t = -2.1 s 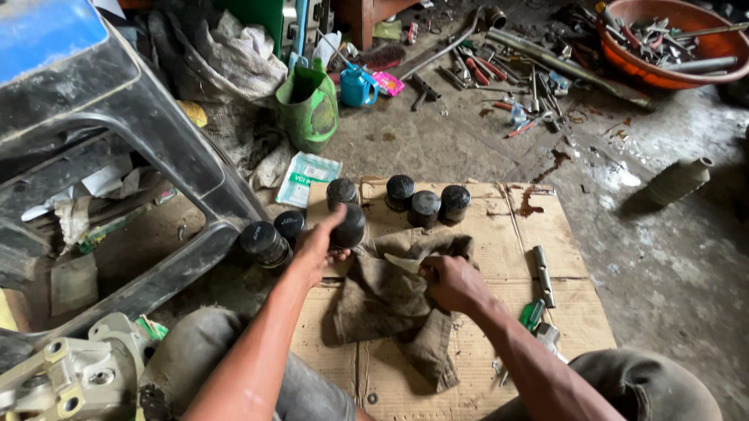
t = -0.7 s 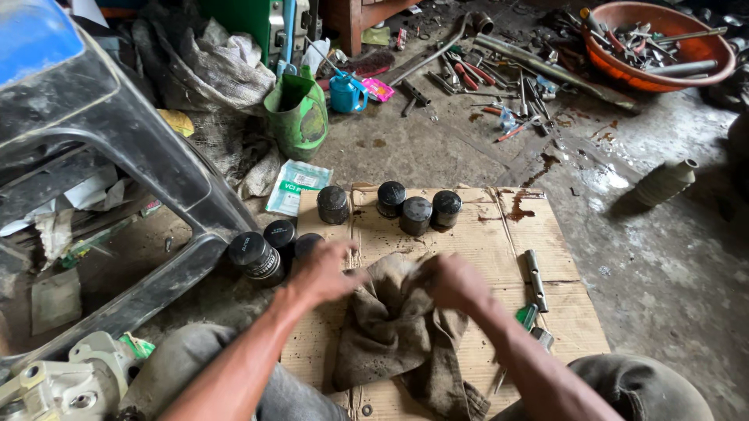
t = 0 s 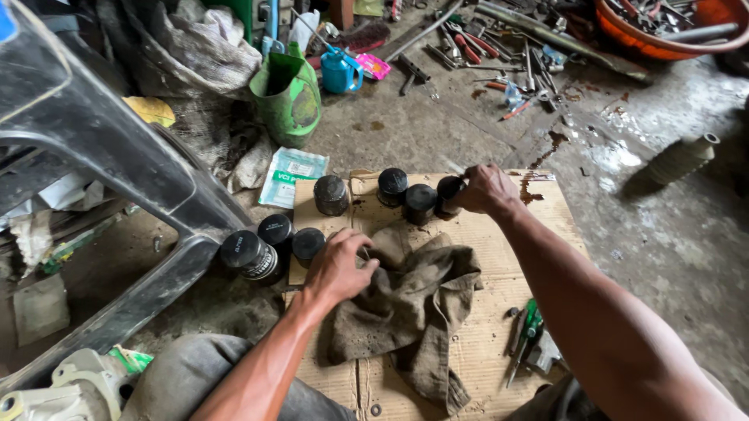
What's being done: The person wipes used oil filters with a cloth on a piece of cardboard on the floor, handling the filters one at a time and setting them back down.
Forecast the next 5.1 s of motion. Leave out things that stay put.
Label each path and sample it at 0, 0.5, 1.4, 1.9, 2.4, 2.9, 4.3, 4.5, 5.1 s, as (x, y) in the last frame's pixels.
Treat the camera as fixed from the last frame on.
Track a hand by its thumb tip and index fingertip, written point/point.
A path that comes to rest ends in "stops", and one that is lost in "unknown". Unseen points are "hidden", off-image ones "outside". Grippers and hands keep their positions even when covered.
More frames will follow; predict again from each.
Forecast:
black oil filter with brass-colored base: (451, 195) (462, 201) (400, 293) (394, 288) (379, 262) (392, 252) (463, 217) (480, 218) (488, 226)
grimy gray oil filter: (420, 203) (420, 203) (420, 203) (420, 203) (420, 203) (420, 203) (420, 203) (420, 203) (435, 208)
brown oily cloth: (404, 306) (403, 307) (407, 350) stops
knife with green handle: (456, 170) (467, 172) (447, 235) (439, 264) (435, 270) (426, 311) hidden hidden (406, 274)
left hand: (376, 264)/(370, 248) (365, 270)/(359, 255) (372, 308)/(370, 253) (383, 314)/(389, 273) (379, 287)/(366, 255) (398, 281)/(379, 248) (464, 235)/(453, 222) (484, 235)/(477, 210) (426, 220)/(422, 201)
right hand: (446, 209)/(469, 192) (454, 218)/(481, 195) (440, 281)/(447, 262) (455, 287)/(459, 278) (456, 308)/(445, 291) (454, 340)/(445, 327) (389, 313)/(393, 306) (376, 296)/(371, 283) (414, 290)/(421, 278)

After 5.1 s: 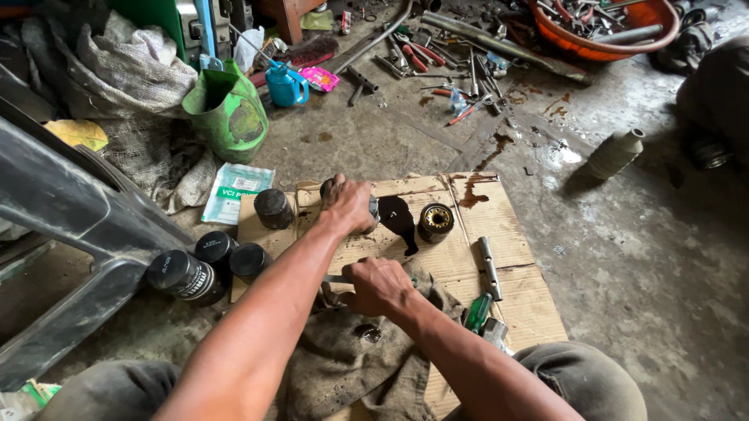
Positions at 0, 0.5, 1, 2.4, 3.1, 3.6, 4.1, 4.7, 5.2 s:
grimy gray oil filter: (369, 210) (333, 225) (281, 282) (297, 332) (295, 337) (311, 327) (317, 335) (330, 301) (320, 308)
brown oily cloth: (363, 357) (363, 357) (363, 357) (363, 357) (363, 357) (363, 357) (363, 357) (347, 353) (331, 364)
knife with green handle: (339, 280) (357, 266) (376, 252) (336, 283) (339, 293) (338, 286) (347, 300) (356, 253) (339, 260)
left hand: (364, 223)/(359, 205) (331, 236)/(318, 193) (259, 272)/(270, 268) (277, 343)/(306, 266) (271, 339)/(313, 263) (283, 343)/(320, 289) (265, 343)/(306, 284) (263, 306)/(276, 305) (326, 347)/(319, 281)
right hand: (348, 296)/(355, 283) (379, 305)/(398, 287) (366, 280)/(364, 277) (351, 296)/(342, 282) (335, 323)/(344, 303) (341, 321)/(354, 303) (334, 319)/(331, 291) (354, 296)/(351, 290) (346, 286)/(353, 287)

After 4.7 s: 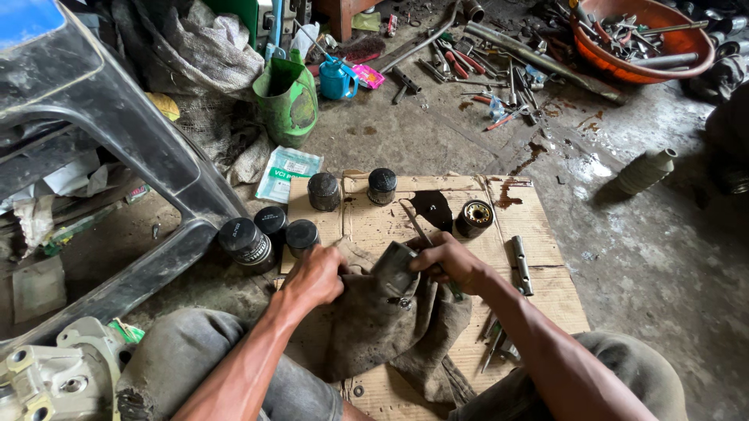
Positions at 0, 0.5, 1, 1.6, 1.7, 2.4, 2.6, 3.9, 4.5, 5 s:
grimy gray oil filter: (396, 269) (389, 273) (382, 280) (370, 281) (373, 280) (365, 286) stops
knife with green handle: (419, 230) (404, 235) (390, 261) (388, 272) (387, 284) (376, 292) (372, 296) (376, 268) (379, 273) (379, 267)
left hand: (327, 271)/(338, 272) (392, 308)/(387, 252) (368, 301)/(365, 263) (361, 303)/(367, 261) (361, 302)/(367, 260) (354, 309)/(363, 263) (352, 306)/(359, 266) (348, 303)/(357, 260) (350, 307)/(363, 266) (355, 307)/(359, 265)
right hand: (415, 268)/(410, 263) (409, 258)/(414, 260) (409, 263)/(396, 258) (401, 277)/(402, 285) (407, 282)/(403, 287) (401, 280)/(394, 292) (398, 288)/(390, 293) (400, 279)/(393, 286) (398, 277)/(395, 284) (394, 276)/(401, 279)

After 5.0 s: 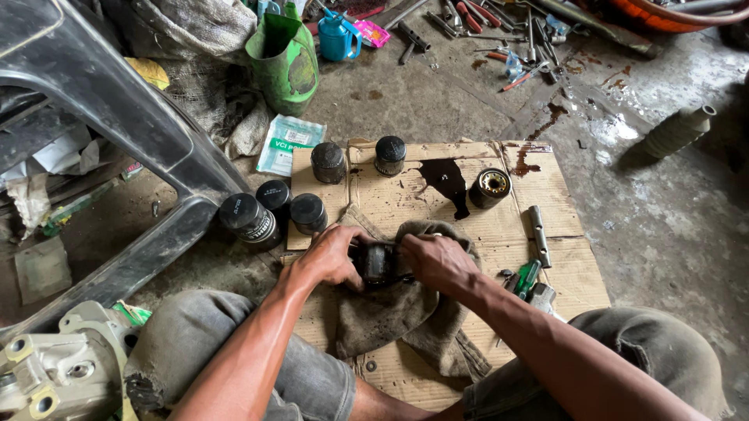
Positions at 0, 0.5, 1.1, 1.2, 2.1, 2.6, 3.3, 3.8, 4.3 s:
knife with green handle: (386, 243) (388, 245) (391, 243) (389, 268) (387, 243) (392, 244) (391, 245) (392, 241) (388, 266)
left hand: (363, 285)/(366, 242) (362, 283)/(367, 240) (373, 283)/(378, 239) (376, 284)/(382, 239) (372, 286)/(380, 239) (369, 289)/(381, 243) (370, 286)/(378, 239) (379, 278)/(383, 237) (372, 281)/(374, 214)
right hand: (402, 253)/(409, 255) (404, 253)/(412, 261) (404, 254)/(418, 266) (402, 262)/(410, 267) (404, 254)/(414, 258) (404, 251)/(416, 250) (405, 253)/(417, 255) (411, 249)/(415, 249) (405, 263)/(417, 269)

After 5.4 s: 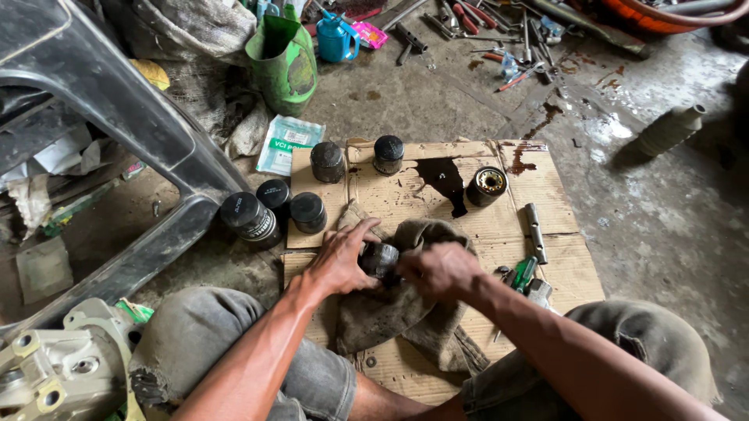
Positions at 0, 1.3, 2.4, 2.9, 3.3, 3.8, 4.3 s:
knife with green handle: (391, 270) (379, 273) (392, 247) (394, 247) (382, 273) (394, 252) (390, 257)
left hand: (377, 286)/(378, 218) (357, 286)/(381, 212) (361, 280)/(372, 208) (355, 280)/(374, 206) (361, 284)/(370, 204) stops
right hand: (403, 267)/(413, 272) (403, 269)/(399, 275) (405, 264)/(413, 272) (412, 254)/(420, 263) (406, 269)/(413, 277) (402, 262)/(409, 267) (401, 262)/(414, 271)

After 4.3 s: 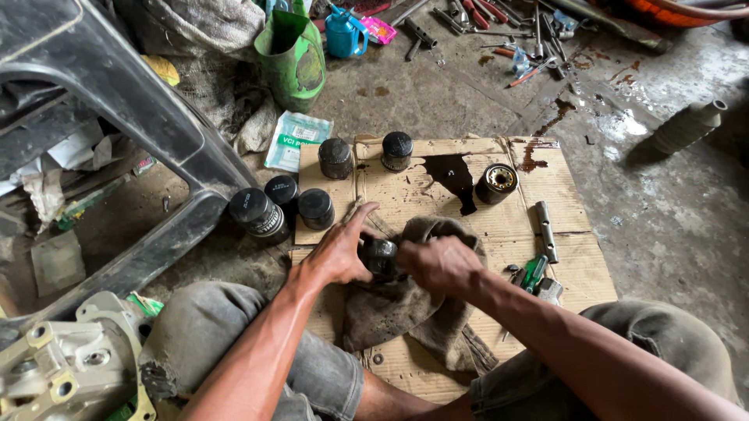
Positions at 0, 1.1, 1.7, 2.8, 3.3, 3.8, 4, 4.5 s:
knife with green handle: (391, 254) (392, 242) (385, 270) (392, 255) (399, 240) (395, 254) (388, 244) (390, 250)
right hand: (401, 259)/(415, 268) (400, 255)/(413, 261) (405, 263)/(416, 267) (402, 258)/(408, 270) (406, 247)/(420, 249) (403, 261)/(417, 273) (403, 261)/(413, 272) (401, 259)/(408, 260)

